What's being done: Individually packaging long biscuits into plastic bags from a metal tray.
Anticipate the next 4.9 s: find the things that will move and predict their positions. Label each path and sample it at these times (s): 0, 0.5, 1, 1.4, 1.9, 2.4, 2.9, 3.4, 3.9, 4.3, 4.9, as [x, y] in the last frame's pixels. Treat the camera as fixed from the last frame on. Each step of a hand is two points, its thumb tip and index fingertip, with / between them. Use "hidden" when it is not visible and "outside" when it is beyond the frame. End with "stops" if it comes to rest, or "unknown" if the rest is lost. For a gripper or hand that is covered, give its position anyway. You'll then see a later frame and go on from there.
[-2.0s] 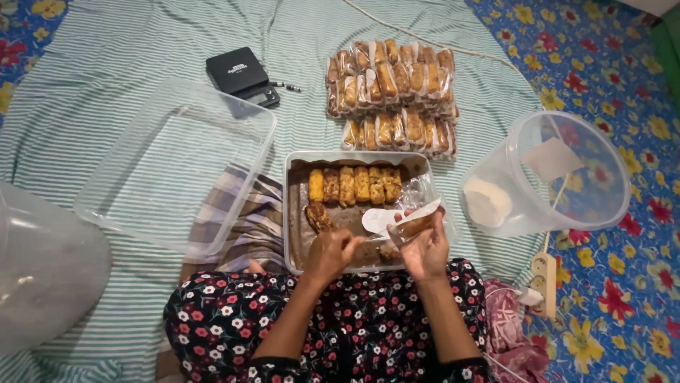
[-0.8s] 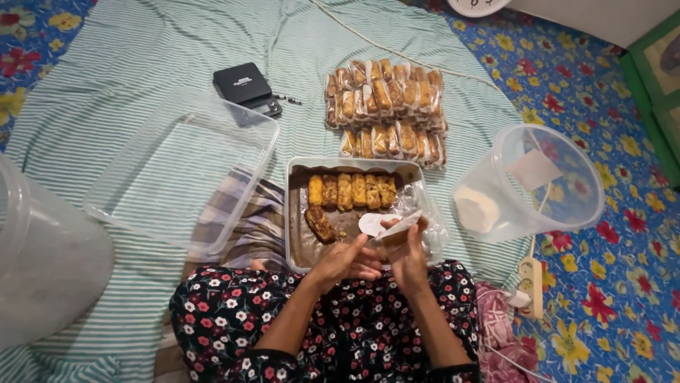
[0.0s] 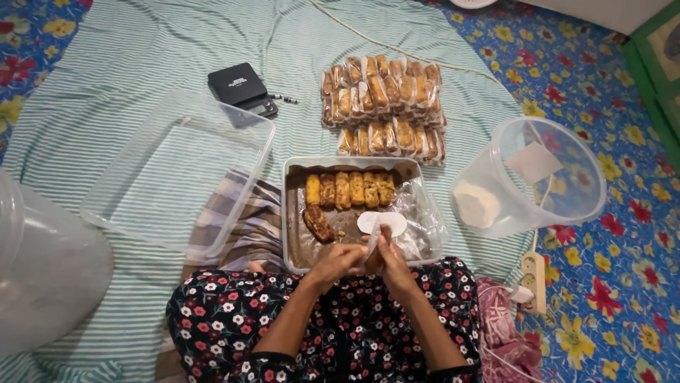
long biscuit wrapped in clear bag with liner: [376, 249] [370, 237] [353, 221] [355, 145] [350, 138] stops
left hand: [368, 251]/[371, 254] [377, 255]/[374, 248] [357, 233]/[340, 224] [358, 156]/[351, 152] [354, 145]/[349, 147] [350, 145]/[344, 153] [349, 141]/[342, 147] [343, 199]/[338, 186] [342, 241]/[342, 222] [390, 256]/[394, 233] [358, 247]/[359, 226]
right hand: [378, 236]/[364, 234] [375, 245]/[375, 233] [434, 276]/[423, 263] [438, 273]/[417, 260] [443, 277]/[415, 263] [442, 273]/[414, 262] [440, 270]/[413, 261] [445, 261]/[420, 248] [420, 229]/[383, 226] [405, 216]/[362, 216] [370, 220]/[366, 208]

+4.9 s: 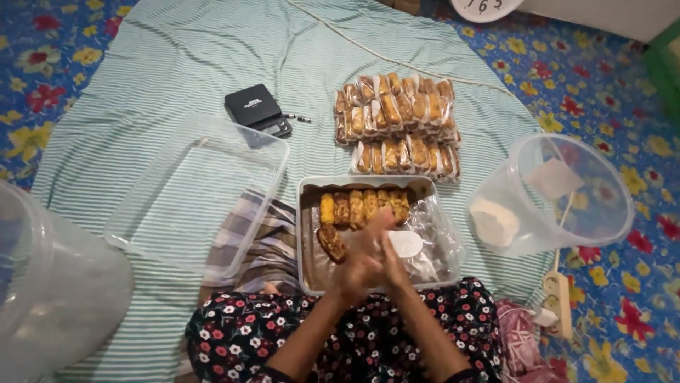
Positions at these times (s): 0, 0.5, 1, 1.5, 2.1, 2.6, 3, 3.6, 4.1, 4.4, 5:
left hand: [372, 266]/[373, 245] [352, 227]/[363, 213] [371, 236]/[368, 205] [331, 238]/[386, 228] [353, 229]/[361, 208] [417, 278]/[419, 245] [354, 232]/[363, 211] [368, 225]/[355, 201] [364, 246]/[399, 221] [372, 223]/[359, 197] [347, 220]/[344, 210]
right hand: [385, 239]/[380, 225] [334, 267]/[335, 229] [380, 244]/[364, 225] [384, 241]/[392, 212] [356, 250]/[367, 205] [405, 233]/[382, 219] [345, 262]/[346, 227] [421, 240]/[375, 219] [393, 237]/[392, 214] [430, 231]/[371, 212] [412, 252]/[420, 237]

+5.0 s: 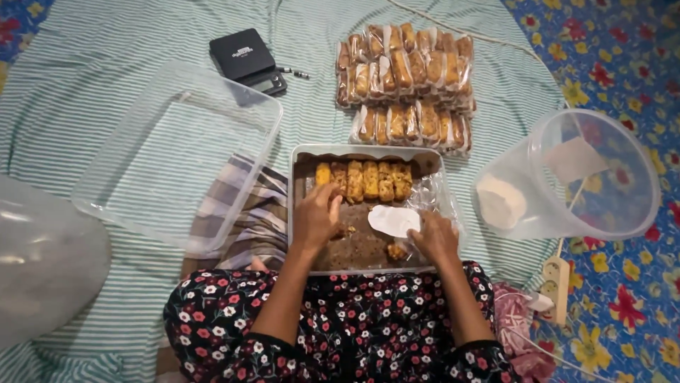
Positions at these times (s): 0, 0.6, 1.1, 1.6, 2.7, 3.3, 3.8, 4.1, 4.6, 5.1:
white oval paper liner: [394, 221] [394, 212] [399, 224] [399, 233] [351, 212] [270, 162] [262, 163] [260, 164] [266, 165] [274, 166]
left hand: [342, 199]/[340, 187] [384, 229]/[397, 218] [370, 241]/[372, 235] [374, 240]/[388, 220] [345, 203]/[340, 199] [223, 173]/[251, 156] [221, 175]/[244, 152] [223, 174]/[247, 151] [230, 173]/[255, 152] [237, 173]/[261, 154]
right hand: [410, 232]/[419, 217] [410, 222]/[420, 201] [412, 229]/[423, 208] [415, 235]/[424, 216] [415, 234]/[418, 218] [352, 226]/[354, 211] [320, 231]/[335, 205] [321, 225]/[336, 212] [319, 221]/[337, 210] [321, 228]/[339, 216]

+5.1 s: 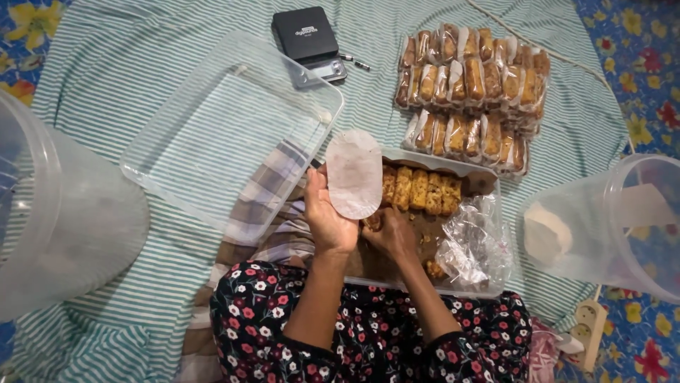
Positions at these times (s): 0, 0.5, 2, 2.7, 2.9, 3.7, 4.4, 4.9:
white oval paper liner: [354, 174] [359, 175] [418, 240] [422, 255] [435, 278] [452, 273] [447, 255] [419, 230]
dark brown long biscuit: [373, 221] [373, 222] [427, 233] [421, 253] [430, 271] [440, 274] [438, 256] [409, 230]
left hand: [307, 173]/[334, 155] [310, 174]/[335, 158] [389, 216]/[409, 199] [394, 217]/[405, 212] [414, 230]/[422, 227] [434, 301]/[428, 252] [413, 271]/[422, 242] [391, 246]/[397, 218]
right hand: [359, 231]/[379, 221] [361, 232]/[377, 218] [405, 223]/[425, 207] [432, 238]/[445, 227] [457, 248]/[457, 238] [430, 277]/[439, 274] [423, 265]/[429, 250] [463, 264]/[466, 253]

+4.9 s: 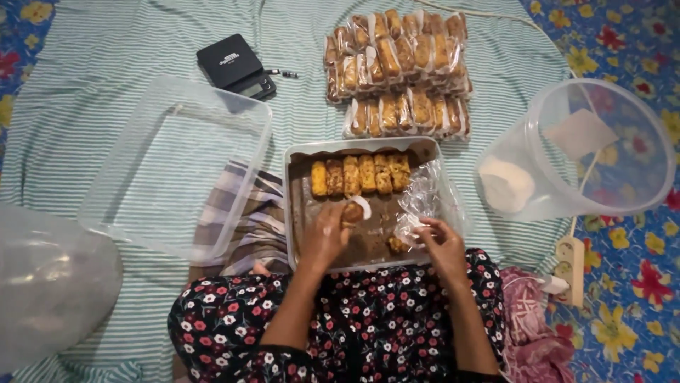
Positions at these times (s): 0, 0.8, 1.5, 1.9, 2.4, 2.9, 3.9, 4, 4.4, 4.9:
white oval paper liner: [357, 210] [331, 211] [330, 214] [332, 213] [311, 226] [315, 230] stops
dark brown long biscuit: [350, 213] [329, 213] [328, 216] [329, 215] [313, 227] stops
small clear plastic bag: hidden hidden [427, 221] [437, 221] [436, 232] [451, 250] [410, 287] [406, 287] [389, 271] [397, 272]
left hand: [346, 233]/[344, 205] [323, 222]/[319, 206] [322, 222]/[320, 210] [338, 224]/[323, 203] [358, 219]/[349, 208] [357, 219]/[351, 211] [381, 257]/[392, 238] [387, 268]/[394, 249] [381, 237]/[373, 251] [383, 237]/[375, 250]
right hand: [416, 232]/[418, 221] [425, 250]/[432, 234] [417, 246]/[419, 241] [436, 230]/[443, 230] [438, 238]/[447, 227] [447, 273]/[454, 240] [402, 265]/[407, 262] [394, 269]/[400, 264] [390, 273]/[392, 260] [399, 269]/[398, 264]

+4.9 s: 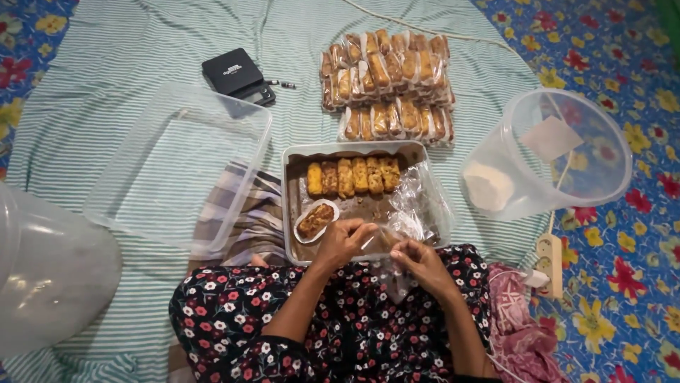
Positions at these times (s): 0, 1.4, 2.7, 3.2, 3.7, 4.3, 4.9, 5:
small clear plastic bag: [390, 261] [387, 255] [378, 252] [373, 254] [363, 266] [367, 271] [372, 267] [373, 267]
left hand: [376, 228]/[370, 241] [383, 247]/[383, 233] [387, 254]/[365, 255] [385, 253]/[376, 239] [382, 256]/[368, 254] [382, 260]/[384, 252] [379, 249]/[379, 249] [379, 249]/[377, 248]
right hand: [391, 258]/[391, 255] [391, 249]/[393, 229] [388, 253]/[380, 245] [391, 243]/[390, 241] [392, 247]/[390, 246] [394, 242]/[392, 240] [389, 240]/[388, 235] [390, 239]/[388, 235]

